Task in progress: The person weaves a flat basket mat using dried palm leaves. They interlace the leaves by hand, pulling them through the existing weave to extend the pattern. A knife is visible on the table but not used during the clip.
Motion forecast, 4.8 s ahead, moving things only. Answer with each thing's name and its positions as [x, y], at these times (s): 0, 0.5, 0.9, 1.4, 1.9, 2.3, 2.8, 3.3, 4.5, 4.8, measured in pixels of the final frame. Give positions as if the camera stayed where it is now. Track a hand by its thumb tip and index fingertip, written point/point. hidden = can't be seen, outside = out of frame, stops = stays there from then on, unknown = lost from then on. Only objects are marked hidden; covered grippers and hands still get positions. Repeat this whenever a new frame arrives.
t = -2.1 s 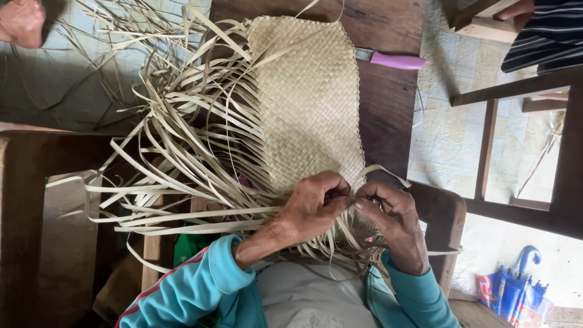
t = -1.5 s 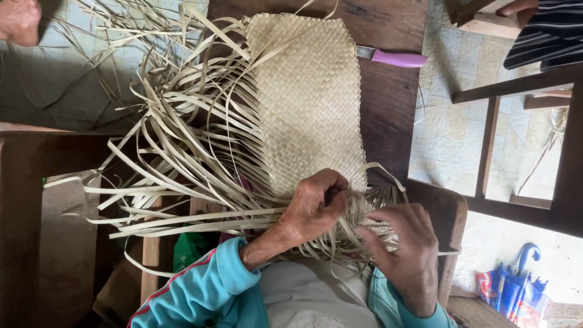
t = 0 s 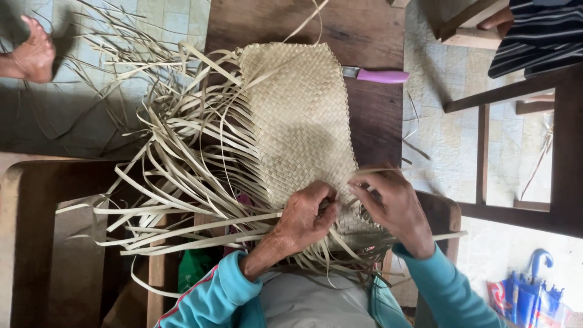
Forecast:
woven palm leaf mat: [301, 150] [303, 129] [287, 115] [280, 120] [279, 126] [281, 130] [295, 144] [302, 171] [306, 187] [308, 190]
left hand: [335, 205]/[335, 202] [291, 132]/[287, 142] [260, 121]/[255, 120] [254, 134]/[252, 135] [254, 138]/[253, 139] [257, 139]/[258, 143] [326, 161]/[315, 176] [365, 204]/[355, 211] [219, 259]/[239, 233] [235, 294]/[246, 281]
right hand: [352, 189]/[348, 183] [320, 212]/[329, 178] [288, 189]/[291, 151] [281, 196]/[282, 159] [287, 197]/[286, 159] [290, 188]/[289, 159] [357, 200]/[365, 173] [355, 216]/[360, 215] [376, 228]/[378, 235] [379, 223]/[379, 227]

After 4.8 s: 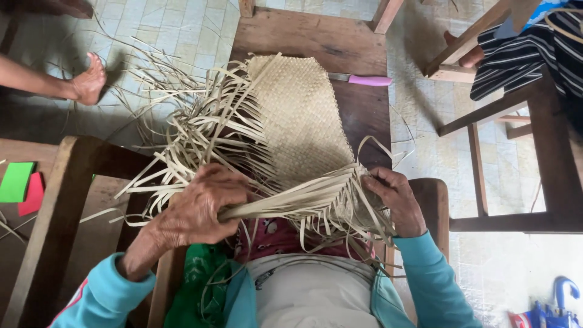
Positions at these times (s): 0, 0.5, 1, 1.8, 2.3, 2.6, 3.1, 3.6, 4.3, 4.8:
woven palm leaf mat: [299, 141] [305, 140] [307, 134] [304, 132] [300, 130] [299, 129] [297, 126] [293, 128] [295, 132] [298, 127]
left hand: [236, 221]/[245, 213] [149, 213]/[144, 200] [255, 231]/[241, 196] [313, 190]/[319, 177] [318, 191]/[320, 177] [315, 185]/[316, 174] [308, 182]/[302, 177] [301, 187]/[298, 188] [304, 190]/[301, 191] [300, 189]/[306, 192]
right hand: [360, 179]/[361, 183] [368, 178]/[373, 175] [359, 175]/[365, 170] [329, 209]/[347, 187] [359, 195]/[356, 180] [357, 198]/[366, 190] [471, 72]/[474, 81] [292, 7]/outside [319, 191]/[312, 192] [305, 184]/[304, 185]

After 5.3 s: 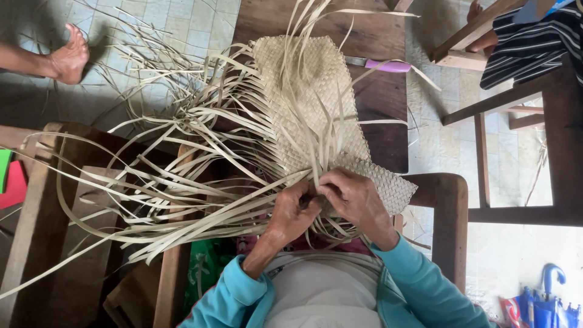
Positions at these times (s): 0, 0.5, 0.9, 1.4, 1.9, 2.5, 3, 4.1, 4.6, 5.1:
woven palm leaf mat: [314, 126] [315, 127] [317, 131] [320, 131] [320, 130] [316, 134] [315, 131] [315, 124] [321, 125] [325, 132]
left hand: [313, 196]/[318, 197] [315, 194]/[320, 195] [321, 189]/[322, 191] [323, 188]/[316, 191] [328, 187]/[324, 190] [316, 194]/[312, 206] [321, 196]/[317, 200] [305, 186]/[306, 185] [308, 190]/[311, 188] [312, 187]/[310, 204]
right hand: [319, 187]/[319, 190] [327, 187]/[332, 192] [329, 208]/[327, 206] [314, 208]/[313, 208] [327, 225]/[335, 223] [411, 245]/[425, 208] [334, 195]/[329, 194] [310, 197]/[305, 180] [318, 198]/[323, 193] [559, 142]/[544, 151]

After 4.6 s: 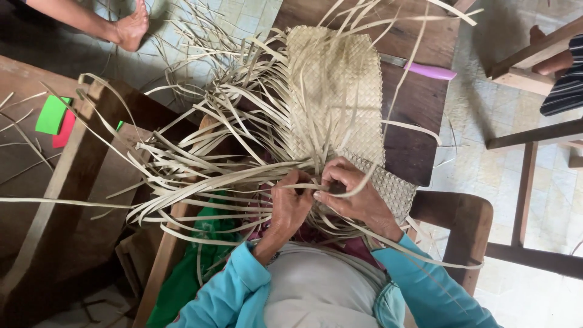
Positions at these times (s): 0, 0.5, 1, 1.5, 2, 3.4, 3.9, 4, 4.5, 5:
left hand: [312, 183]/[314, 182] [316, 181]/[310, 197] [330, 193]/[304, 199] [310, 194]/[312, 198] [311, 193]/[318, 199] [328, 209]/[325, 206] [326, 198]/[328, 200] [327, 200]/[326, 201] [328, 201]/[325, 211] [329, 192]/[332, 190]
right hand: [317, 192]/[323, 188] outside/[565, 185] [381, 211]/[365, 210] [322, 192]/[317, 183] [322, 213]/[320, 213] [340, 197]/[335, 194] [333, 217]/[336, 208] [347, 230]/[337, 216] [416, 212]/[371, 220] [328, 202]/[328, 189]

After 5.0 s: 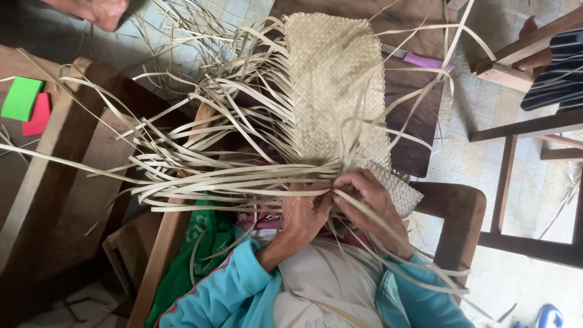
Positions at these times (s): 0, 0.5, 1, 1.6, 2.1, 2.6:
left hand: [334, 186]/[337, 184] [331, 186]/[321, 197] [339, 191]/[327, 200] [324, 196]/[325, 203] [309, 191]/[318, 186] [312, 199]/[311, 197]
right hand: [333, 196]/[334, 184] [471, 191]/[447, 177] [349, 252]/[345, 239] [353, 224]/[338, 209] [327, 210]/[320, 196] [335, 193]/[326, 188]

